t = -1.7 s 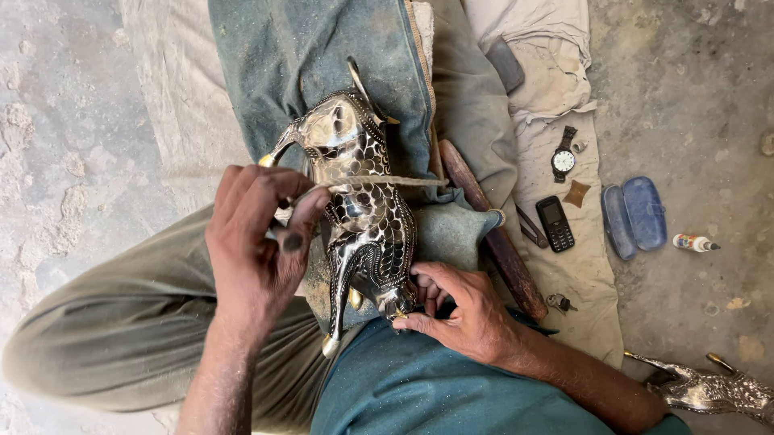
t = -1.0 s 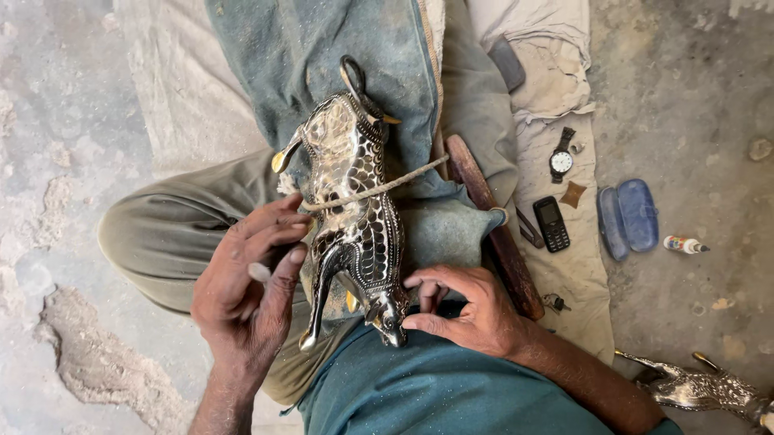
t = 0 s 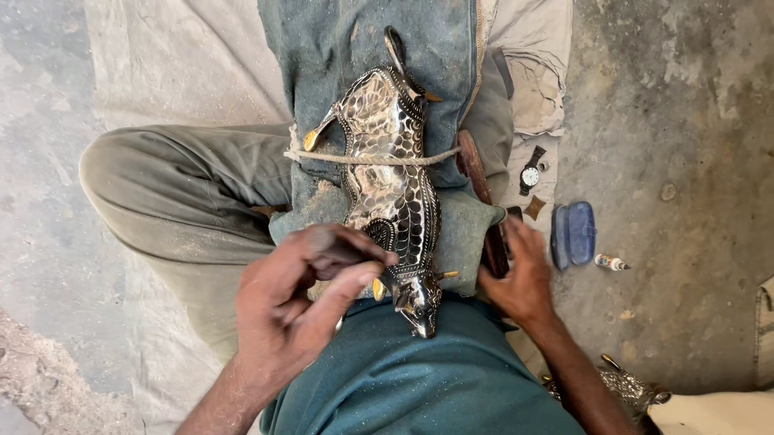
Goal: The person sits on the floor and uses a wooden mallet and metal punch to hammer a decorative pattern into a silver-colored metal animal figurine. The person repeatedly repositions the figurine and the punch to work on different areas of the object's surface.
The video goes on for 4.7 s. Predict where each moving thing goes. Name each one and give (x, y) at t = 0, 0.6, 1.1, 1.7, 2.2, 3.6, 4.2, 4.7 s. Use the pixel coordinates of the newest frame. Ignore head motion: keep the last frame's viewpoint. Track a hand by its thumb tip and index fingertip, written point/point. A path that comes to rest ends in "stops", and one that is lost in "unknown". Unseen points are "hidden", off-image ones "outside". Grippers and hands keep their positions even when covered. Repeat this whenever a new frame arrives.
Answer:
wooden mallet stick: (486, 205) (638, 192) (586, 239) outside outside (568, 265) (670, 244) (647, 259)
dark metal punch: (345, 251) (411, 273) (423, 265) (434, 267) (437, 274) (434, 284) stops
left hand: (370, 271)/(365, 244) (415, 291)/(418, 257) (424, 288)/(424, 250) (429, 297)/(432, 258) (425, 304)/(433, 262) (427, 306)/(442, 273) (422, 306)/(442, 275) (416, 301)/(439, 277)
right hand: (485, 258)/(507, 214) (568, 300)/(585, 247) (672, 268)/(686, 222) (678, 279)/(705, 235) (659, 286)/(692, 254) (656, 285)/(652, 260) (647, 285)/(653, 258) (648, 284)/(650, 256)

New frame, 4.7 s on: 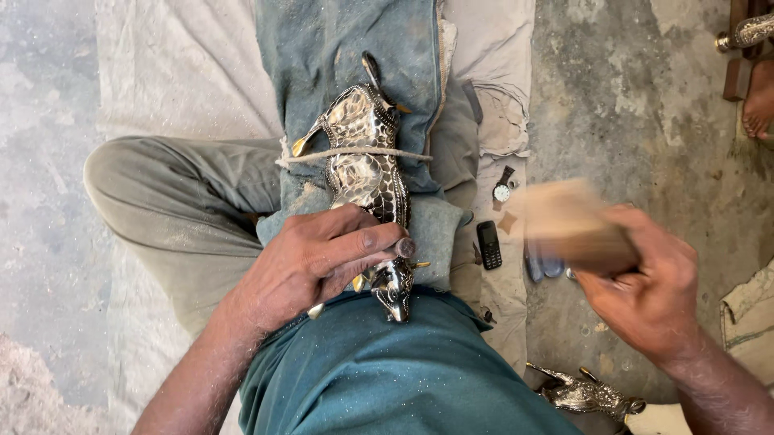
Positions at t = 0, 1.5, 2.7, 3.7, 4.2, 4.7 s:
wooden mallet stick: (578, 227) (514, 238) (521, 234) (543, 227) (567, 221) (530, 250)
dark metal punch: (403, 248) (398, 235) (394, 232) (396, 231) (414, 223) (410, 245)
left hand: (384, 263)/(402, 237) (388, 256)/(403, 219) (383, 252)/(401, 220) (379, 248)/(397, 217) (403, 256)/(412, 218) (395, 261)/(420, 228)
right hand: (583, 252)/(580, 224) (551, 271)/(563, 202) (557, 267)/(571, 204) (559, 264)/(572, 199) (575, 266)/(602, 205) (575, 270)/(593, 214)

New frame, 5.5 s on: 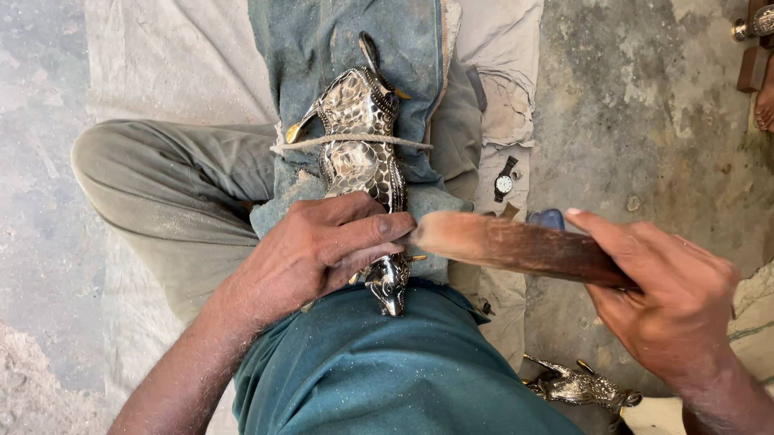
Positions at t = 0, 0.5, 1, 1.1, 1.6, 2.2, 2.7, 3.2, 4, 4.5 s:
wooden mallet stick: (527, 248) (536, 242) (586, 216) (540, 244) (610, 211) (648, 221) (528, 248) (682, 187) (649, 184) (680, 216)
dark metal punch: (408, 238) (414, 238) (416, 235) (414, 236) (415, 235) (411, 231) (406, 238) (413, 231) (396, 189) (416, 203)
left hand: (394, 256)/(419, 221) (394, 253)/(416, 224) (391, 253)/(414, 220) (391, 253)/(413, 219) (391, 254)/(413, 220) (389, 254)/(411, 218) (387, 253)/(411, 222) (396, 252)/(411, 219) (384, 218)/(396, 181) (389, 228)/(420, 191)
right hand: (568, 266)/(585, 225) (564, 265)/(575, 212) (568, 268)/(586, 205) (569, 267)/(583, 207) (567, 271)/(581, 210) (578, 268)/(605, 212) (568, 266)/(584, 216) (594, 254)/(621, 209) (543, 245)/(559, 218) (560, 239)/(577, 212)

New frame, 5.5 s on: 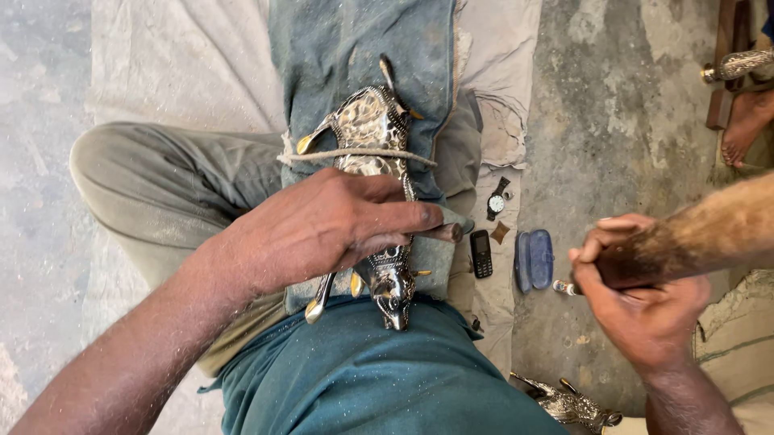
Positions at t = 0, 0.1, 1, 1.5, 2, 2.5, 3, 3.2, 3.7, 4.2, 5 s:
wooden mallet stick: (695, 239) (537, 248) (534, 247) (593, 234) (527, 245) (636, 229) (618, 262) (649, 213) (527, 249) (681, 269) (606, 249)
dark metal punch: (440, 232) (438, 234) (435, 236) (436, 233) (430, 232) (438, 230) (425, 204) (421, 192) (439, 228) (442, 221) (392, 212)
left hand: (409, 247)/(442, 220) (410, 246)/(445, 220) (408, 250)/(442, 219) (405, 249)/(437, 221) (405, 248)/(438, 218) (407, 246)/(441, 217) (405, 236)/(428, 193) (406, 229)/(419, 193) (420, 243)/(444, 219) (420, 242)/(442, 211) (390, 243)/(393, 211)
right hand: (574, 263)/(583, 223) (570, 262)/(576, 225) (571, 267)/(575, 226) (568, 250)/(580, 225) (564, 249)/(576, 228) (569, 253)/(589, 226) (505, 263)/(529, 226) (533, 259)/(553, 229) (547, 268)/(570, 243) (604, 252)/(645, 235) (492, 260)/(507, 241)

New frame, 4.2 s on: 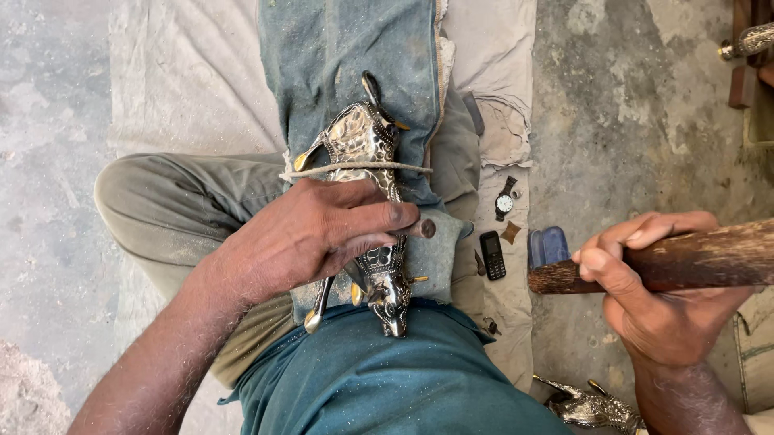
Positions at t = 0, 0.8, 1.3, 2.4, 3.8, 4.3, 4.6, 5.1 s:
wooden mallet stick: (671, 262) (600, 244) (664, 226) (577, 217) (685, 222) (595, 209) (597, 211) (512, 236)
dark metal punch: (418, 228) (373, 223) (412, 240) (407, 250) (399, 247) stops
left hand: (396, 251)/(418, 219) (374, 253)/(373, 221) (383, 265)/(411, 224) (382, 264)/(405, 233) (376, 265)/(397, 235) (377, 263)/(398, 232) stops
right hand: (592, 249)/(633, 230) (488, 263)/(500, 243) (552, 264)/(564, 237) (563, 258)/(563, 224) (584, 251)/(587, 217) (582, 247)/(582, 214) (585, 244)/(587, 212) (580, 249)/(581, 215)

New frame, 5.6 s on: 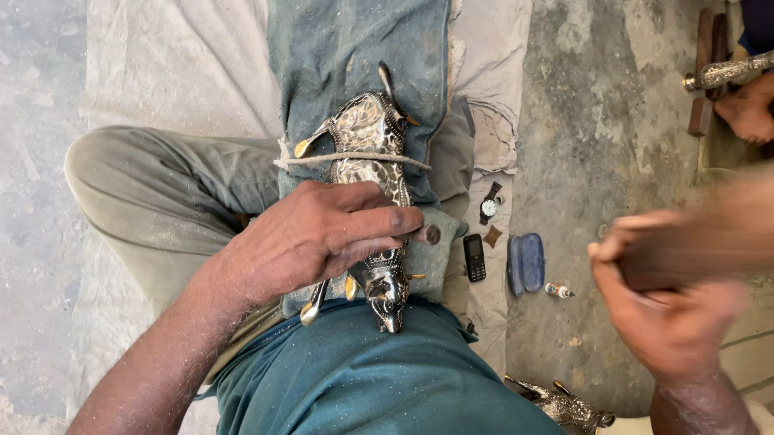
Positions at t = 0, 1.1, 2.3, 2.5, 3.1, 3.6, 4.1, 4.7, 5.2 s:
wooden mallet stick: (701, 242) (687, 195) (461, 261) (461, 261) (530, 163) (478, 105) (456, 203) (462, 146) (462, 146)
dark metal punch: (424, 234) (412, 230) (256, 165) (340, 162) (378, 115) (390, 119) (306, 133) (310, 163) (325, 259)
knotted beige rope: (354, 155) (354, 155) (354, 155) (354, 155) (354, 155) (354, 155) (354, 155) (353, 153) (349, 256)
left hand: (400, 250)/(423, 221) (397, 255)/(415, 224) (276, 191)/(262, 165) (359, 193)/(351, 170) (393, 149)/(377, 125) (401, 155)/(389, 126) (316, 143)/(312, 126) (319, 167)/(312, 162) (345, 252)/(331, 226)
right hand: (595, 254)/(613, 219) (582, 243)/(603, 208) (463, 245)/(467, 226) (458, 230)/(460, 210) (493, 217)/(501, 172) (519, 126)/(518, 85) (464, 228)/(470, 200) (435, 189)/(444, 152) (433, 195)/(428, 182)

